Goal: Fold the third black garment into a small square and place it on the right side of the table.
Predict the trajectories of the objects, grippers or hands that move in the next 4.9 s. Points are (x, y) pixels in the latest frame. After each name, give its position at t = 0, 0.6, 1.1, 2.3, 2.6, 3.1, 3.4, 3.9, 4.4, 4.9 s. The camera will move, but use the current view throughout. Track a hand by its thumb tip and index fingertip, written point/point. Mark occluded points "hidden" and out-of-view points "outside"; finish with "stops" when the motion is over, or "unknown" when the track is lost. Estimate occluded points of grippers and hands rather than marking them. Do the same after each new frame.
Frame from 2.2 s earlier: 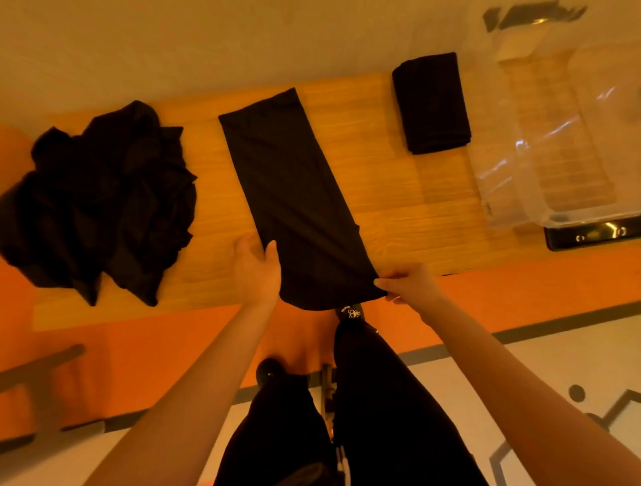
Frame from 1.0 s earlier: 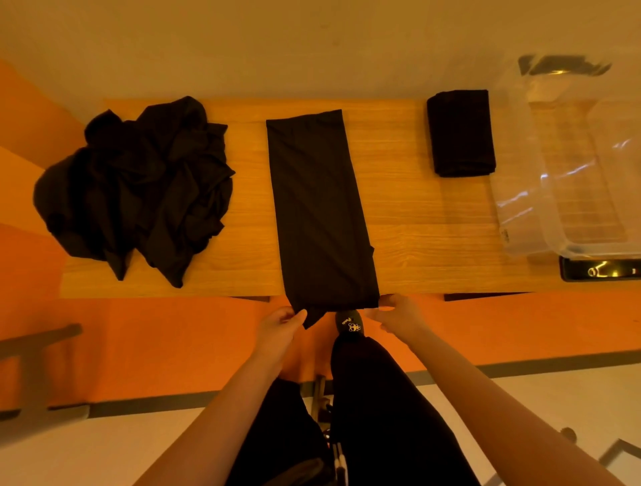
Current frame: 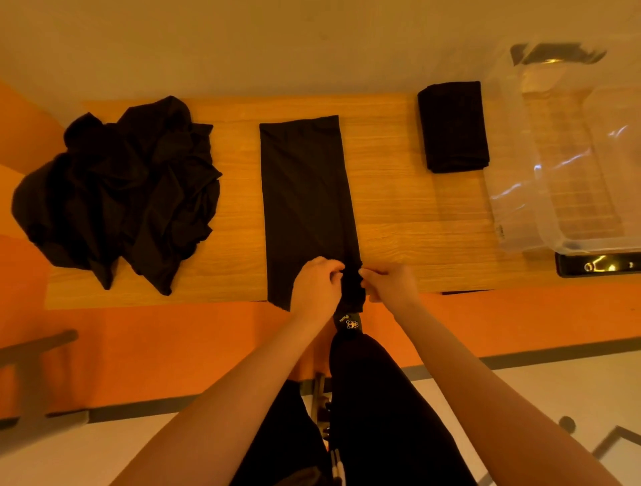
black folded garment: (311, 212) (309, 211) (311, 214) (316, 187) (316, 190) (313, 194) (315, 193) (305, 205) (303, 190) (307, 175)
left hand: (336, 266)/(341, 257) (317, 267)/(320, 249) (301, 229)/(285, 204) (304, 301)/(306, 279) (282, 290)/(284, 281) (269, 300)/(273, 297) (288, 317)/(294, 271) (283, 278)/(287, 282) (261, 157)/(271, 162) (286, 151)/(278, 133)
right hand: (361, 269)/(357, 268) (361, 261)/(367, 273) (333, 229)/(345, 197) (353, 289)/(354, 263) (357, 275)/(355, 274) (353, 291)/(349, 285) (347, 305)/(343, 269) (357, 270)/(349, 264) (342, 153)/(333, 155) (343, 148)/(345, 149)

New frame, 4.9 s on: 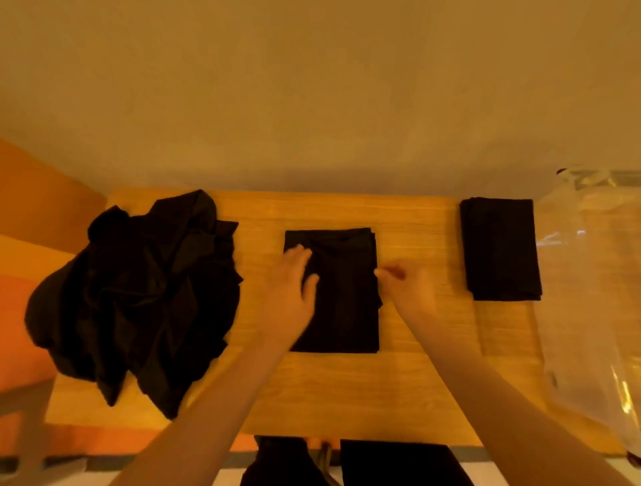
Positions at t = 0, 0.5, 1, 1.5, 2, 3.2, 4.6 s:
left hand: (314, 272)/(307, 247) (349, 313)/(346, 290) (318, 326)/(314, 295) (318, 327)/(315, 295) (316, 328)/(314, 295) (317, 328)/(315, 296) (293, 220)/(292, 227)
right hand: (376, 267)/(378, 263) (367, 300)/(382, 286) (370, 301)/(371, 317) (367, 299)/(368, 297) (366, 299)/(364, 312) (361, 296)/(372, 292) (364, 218)/(366, 223)

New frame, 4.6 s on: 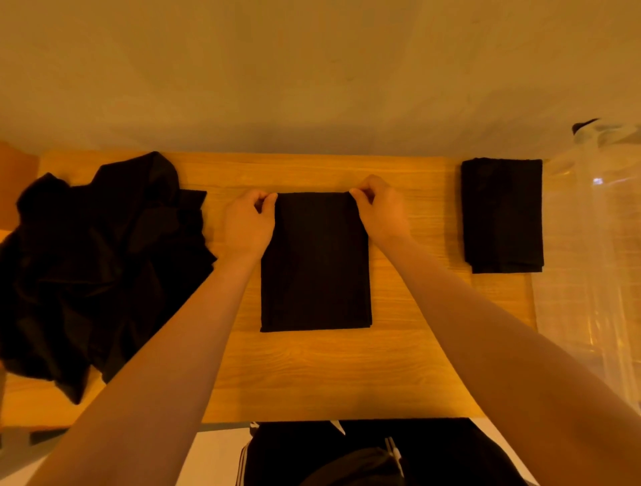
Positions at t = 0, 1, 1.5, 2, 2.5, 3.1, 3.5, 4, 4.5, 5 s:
black folded garment: (317, 261) (316, 260) (314, 261) (316, 250) (316, 250) (314, 255) (338, 272) (379, 248) (447, 222) (489, 215)
left hand: (271, 188)/(270, 197) (284, 331)/(281, 292) (273, 319)/(277, 303) (269, 223)/(275, 238) (321, 270)/(309, 238) (287, 249)/(261, 242) (328, 253)/(315, 245) (421, 239)/(447, 196) (504, 172)/(533, 139) (540, 169)/(536, 151)
right hand: (354, 185)/(356, 190) (340, 334)/(331, 291) (356, 307)/(343, 291) (350, 215)/(352, 207) (328, 264)/(325, 230) (339, 266)/(342, 228) (372, 287)/(381, 250) (418, 263)/(460, 232) (517, 270)/(490, 243) (547, 254)/(544, 259)

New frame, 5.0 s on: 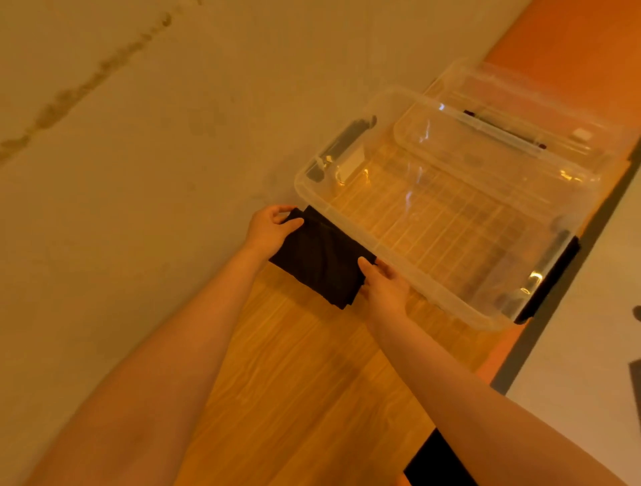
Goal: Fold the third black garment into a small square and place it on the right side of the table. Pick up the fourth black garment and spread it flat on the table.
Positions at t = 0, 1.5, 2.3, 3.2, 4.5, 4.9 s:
left hand: (302, 218)/(295, 207) (140, 475)/(96, 454) outside unknown
right hand: (357, 259)/(367, 258) (144, 445)/(154, 379) outside unknown

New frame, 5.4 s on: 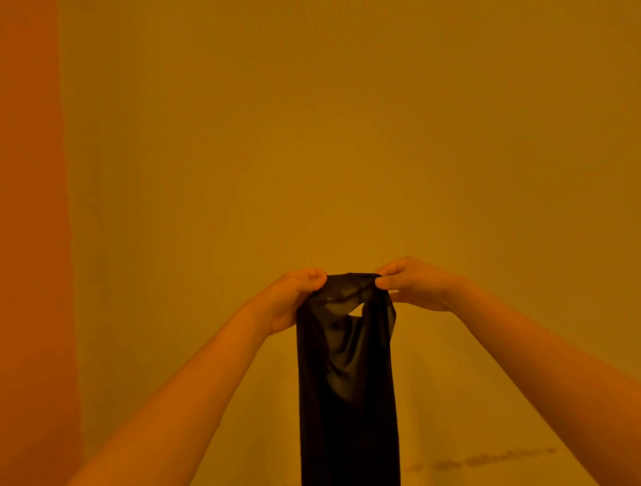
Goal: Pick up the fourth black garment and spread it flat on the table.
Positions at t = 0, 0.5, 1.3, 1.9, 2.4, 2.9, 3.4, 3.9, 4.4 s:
black sleeveless V-neck top: (349, 386) (360, 424) (371, 428) (299, 404) (326, 435) (334, 431) (335, 429) (364, 453) (392, 452)
left hand: (330, 278)/(330, 285) (330, 291)/(330, 298) (350, 285)/(359, 290) (254, 249)/(264, 254) (232, 301)/(239, 304) (245, 298)/(248, 303) (248, 292)/(250, 288) (261, 342)/(264, 340) (291, 329)/(298, 329)
right hand: (368, 292)/(370, 293) (364, 274)/(364, 283) (358, 282)/(340, 285) (385, 405)/(389, 395) (396, 329)/(398, 329) (423, 340)/(407, 330) (420, 342)/(424, 337) (433, 344)/(426, 339) (465, 329)/(462, 326)

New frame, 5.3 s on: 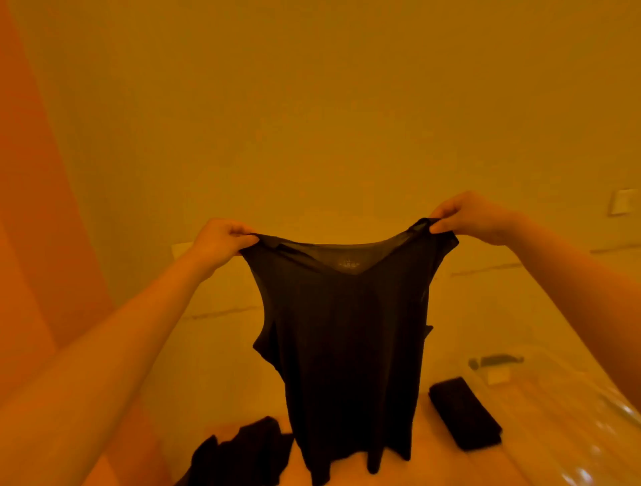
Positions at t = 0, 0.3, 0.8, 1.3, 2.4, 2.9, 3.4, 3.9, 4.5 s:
black sleeveless V-neck top: (349, 353) (363, 421) (367, 431) (357, 433) (362, 476) outside outside outside outside
left hand: (254, 237)/(259, 234) (244, 258)/(254, 256) (270, 299)/(277, 304) (302, 359)/(304, 361) (325, 431)/(314, 416) outside/(319, 472) outside outside outside
right hand: (431, 230)/(428, 229) (472, 263)/(473, 263) (431, 282)/(430, 290) (375, 351)/(379, 352) (362, 411)/(365, 394) (388, 457)/(394, 431) outside outside outside

